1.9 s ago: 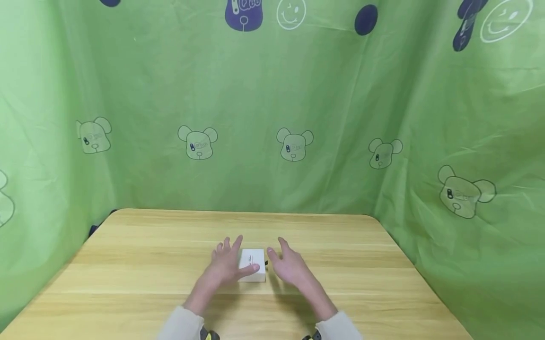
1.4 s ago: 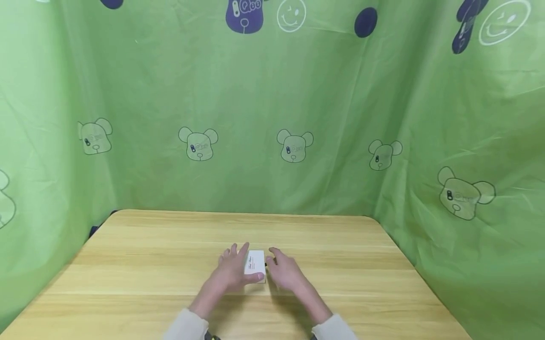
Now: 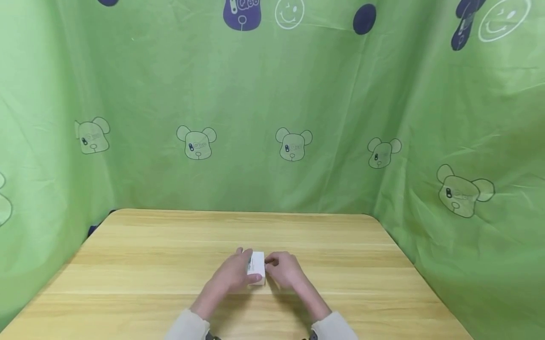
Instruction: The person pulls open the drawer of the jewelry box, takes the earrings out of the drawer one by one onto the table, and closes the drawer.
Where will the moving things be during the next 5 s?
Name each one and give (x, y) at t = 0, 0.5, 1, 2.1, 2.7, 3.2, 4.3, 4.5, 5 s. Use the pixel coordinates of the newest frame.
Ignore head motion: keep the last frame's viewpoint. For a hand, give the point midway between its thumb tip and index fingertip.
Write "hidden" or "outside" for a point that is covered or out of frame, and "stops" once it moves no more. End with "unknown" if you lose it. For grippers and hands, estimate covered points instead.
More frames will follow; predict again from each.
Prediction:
right hand: (278, 263) (278, 263) (279, 264) (280, 266) (281, 265) (283, 266) (285, 266) (286, 265) (290, 266)

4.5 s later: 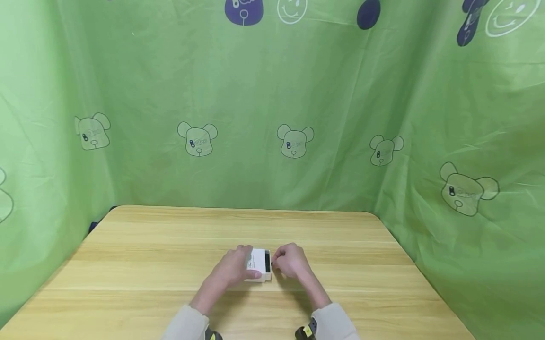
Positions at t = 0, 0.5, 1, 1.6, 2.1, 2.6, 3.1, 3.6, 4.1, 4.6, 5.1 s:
right hand: (287, 263) (291, 263) (298, 264) (300, 264) (300, 264) (300, 265) (297, 254) (291, 250) (284, 259) (285, 265) (286, 266)

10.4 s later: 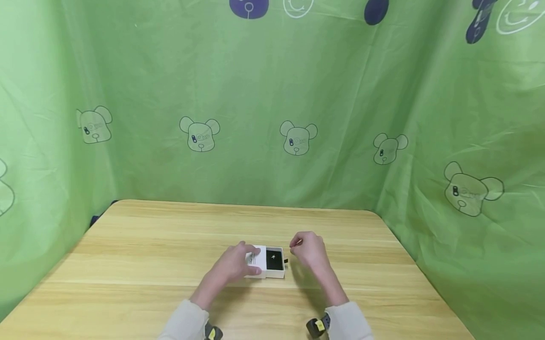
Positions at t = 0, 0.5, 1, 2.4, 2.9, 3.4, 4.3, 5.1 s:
small gold earring: (291, 251) (300, 251) (304, 254) (308, 259) (309, 259) (309, 259) (309, 262) hidden
right hand: (304, 248) (315, 249) (319, 252) (323, 255) (324, 256) (324, 257) (314, 248) (294, 251)

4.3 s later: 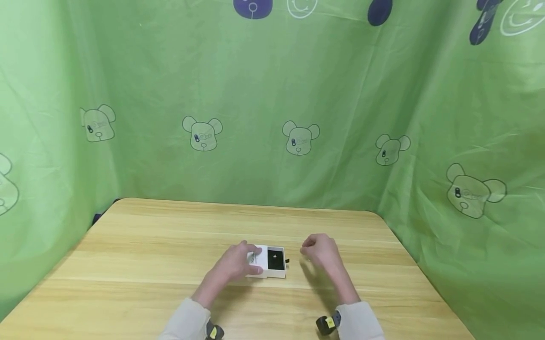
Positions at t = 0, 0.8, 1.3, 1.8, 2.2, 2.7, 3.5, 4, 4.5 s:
right hand: (315, 248) (296, 251) (289, 253) (288, 256) (286, 258) (286, 259) (290, 261) stops

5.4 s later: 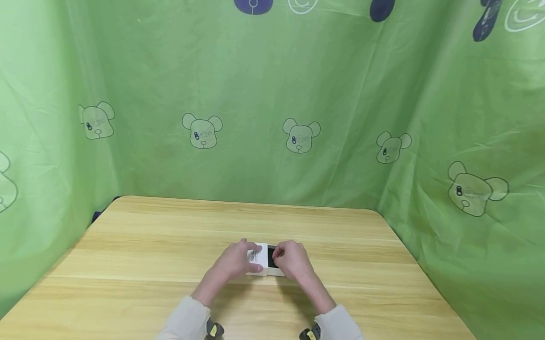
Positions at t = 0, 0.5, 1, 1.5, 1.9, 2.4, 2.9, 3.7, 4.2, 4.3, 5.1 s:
small gold earring: (274, 257) (277, 255) (285, 251) (295, 248) (299, 251) (302, 255) (308, 258) stops
right hand: (288, 259) (290, 256) (298, 250) (309, 247) (313, 249) (317, 254) stops

